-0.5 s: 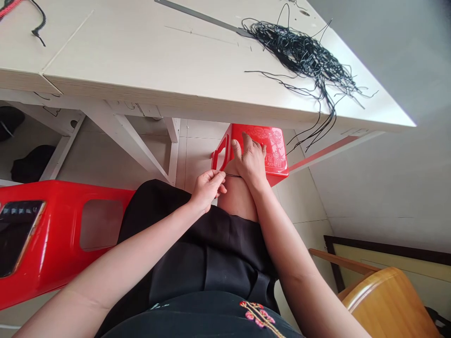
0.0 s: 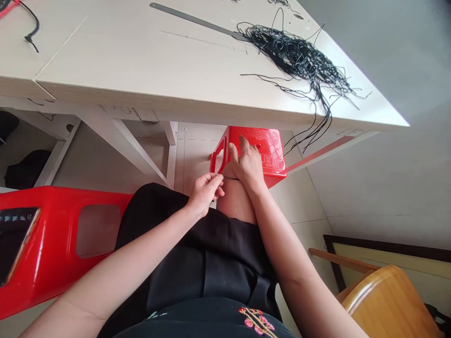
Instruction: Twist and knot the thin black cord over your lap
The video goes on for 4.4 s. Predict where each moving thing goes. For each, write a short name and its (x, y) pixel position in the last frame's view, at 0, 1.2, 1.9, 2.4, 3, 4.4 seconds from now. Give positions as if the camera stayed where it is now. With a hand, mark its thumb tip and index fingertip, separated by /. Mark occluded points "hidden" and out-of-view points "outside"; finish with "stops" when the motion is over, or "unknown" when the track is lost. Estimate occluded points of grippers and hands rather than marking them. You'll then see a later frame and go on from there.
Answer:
left hand: (225, 176)/(221, 182) (225, 185)/(221, 185) (217, 187)/(218, 181) stops

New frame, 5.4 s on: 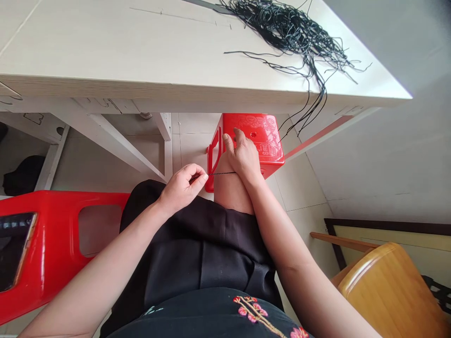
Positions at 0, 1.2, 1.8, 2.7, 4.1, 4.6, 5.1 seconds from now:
thin black cord: (222, 173) (223, 174) (220, 173) (209, 174) stops
left hand: (207, 175)/(205, 180) (208, 178)/(208, 176) (205, 179)/(203, 178) (195, 173)/(195, 176) (196, 172)/(195, 179) stops
right hand: (224, 135)/(231, 131) (225, 135)/(232, 132) (223, 137)/(230, 133) (215, 140)/(219, 141) (214, 141)/(219, 149) stops

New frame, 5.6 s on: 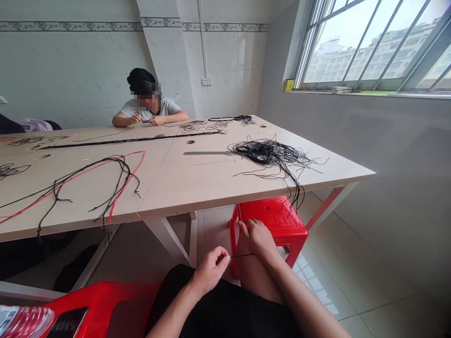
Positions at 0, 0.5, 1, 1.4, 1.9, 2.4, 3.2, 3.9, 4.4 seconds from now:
left hand: (229, 255)/(229, 261) (230, 256)/(228, 262) (229, 254)/(229, 261) (230, 259)/(229, 260) (232, 254)/(233, 259) (236, 259)/(235, 260) (236, 262)/(235, 260) (235, 257)/(235, 260) (237, 256)/(236, 261)

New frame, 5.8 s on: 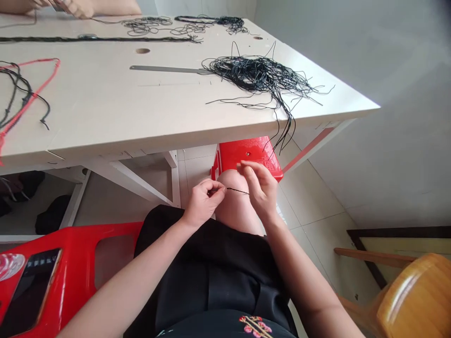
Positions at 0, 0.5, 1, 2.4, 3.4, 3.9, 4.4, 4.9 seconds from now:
thin black cord: (236, 190) (232, 197) (235, 206) (233, 201) (214, 220) (229, 215) (232, 215) (229, 213)
left hand: (226, 189)/(226, 193) (216, 202)/(214, 208) (212, 209)/(211, 216) (189, 208)/(184, 211) (211, 221)/(208, 227) (212, 223)/(207, 230) (216, 223)/(212, 229) (205, 217)/(197, 229)
right hand: (242, 171)/(236, 170) (219, 203)/(215, 202) (219, 216)/(220, 214) (306, 188)/(307, 187) (217, 224)/(211, 223) (215, 227)/(213, 227) (215, 229)/(214, 232) (212, 233)/(207, 230)

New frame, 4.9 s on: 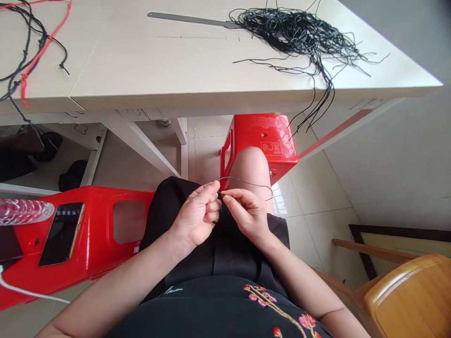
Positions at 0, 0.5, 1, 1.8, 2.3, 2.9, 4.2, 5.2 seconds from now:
thin black cord: (245, 182) (248, 176) (248, 168) (247, 172) (242, 176) (247, 179) (248, 179) (253, 192)
left hand: (221, 182)/(211, 194) (227, 185)/(221, 188) (215, 187)/(227, 187) (230, 184)/(234, 184) (227, 176)/(221, 177) (226, 182)/(221, 186) (224, 189)/(225, 191) (238, 194)/(236, 198)
right hand: (226, 199)/(221, 197) (224, 194)/(219, 195) (236, 186)/(242, 194) (233, 188)/(234, 196) (230, 189)/(225, 191) (228, 188)/(226, 192) (227, 186)/(227, 194) (313, 181)/(317, 189)

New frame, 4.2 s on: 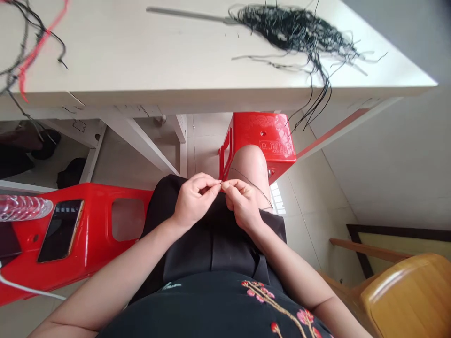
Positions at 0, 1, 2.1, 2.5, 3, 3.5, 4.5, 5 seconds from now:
thin black cord: (246, 178) (251, 191) (247, 202) (244, 200) (246, 200) (242, 202) (251, 188) (250, 183)
metal ruler: (192, 15) (192, 15) (145, 33) outside outside outside hidden hidden
left hand: (222, 188)/(223, 189) (237, 193)/(234, 197) (229, 212)/(232, 211) (230, 209)/(231, 209) (233, 205)/(234, 210) (228, 209)/(228, 212) (240, 192)/(240, 198) (240, 190)/(237, 194)
right hand: (225, 185)/(226, 193) (310, 181)/(315, 189) (107, 38)/(134, 45) (112, 129)/(101, 115) (196, 135)/(193, 124) (171, 42)/(162, 51) (260, 182)/(259, 187) (256, 187)/(251, 187)

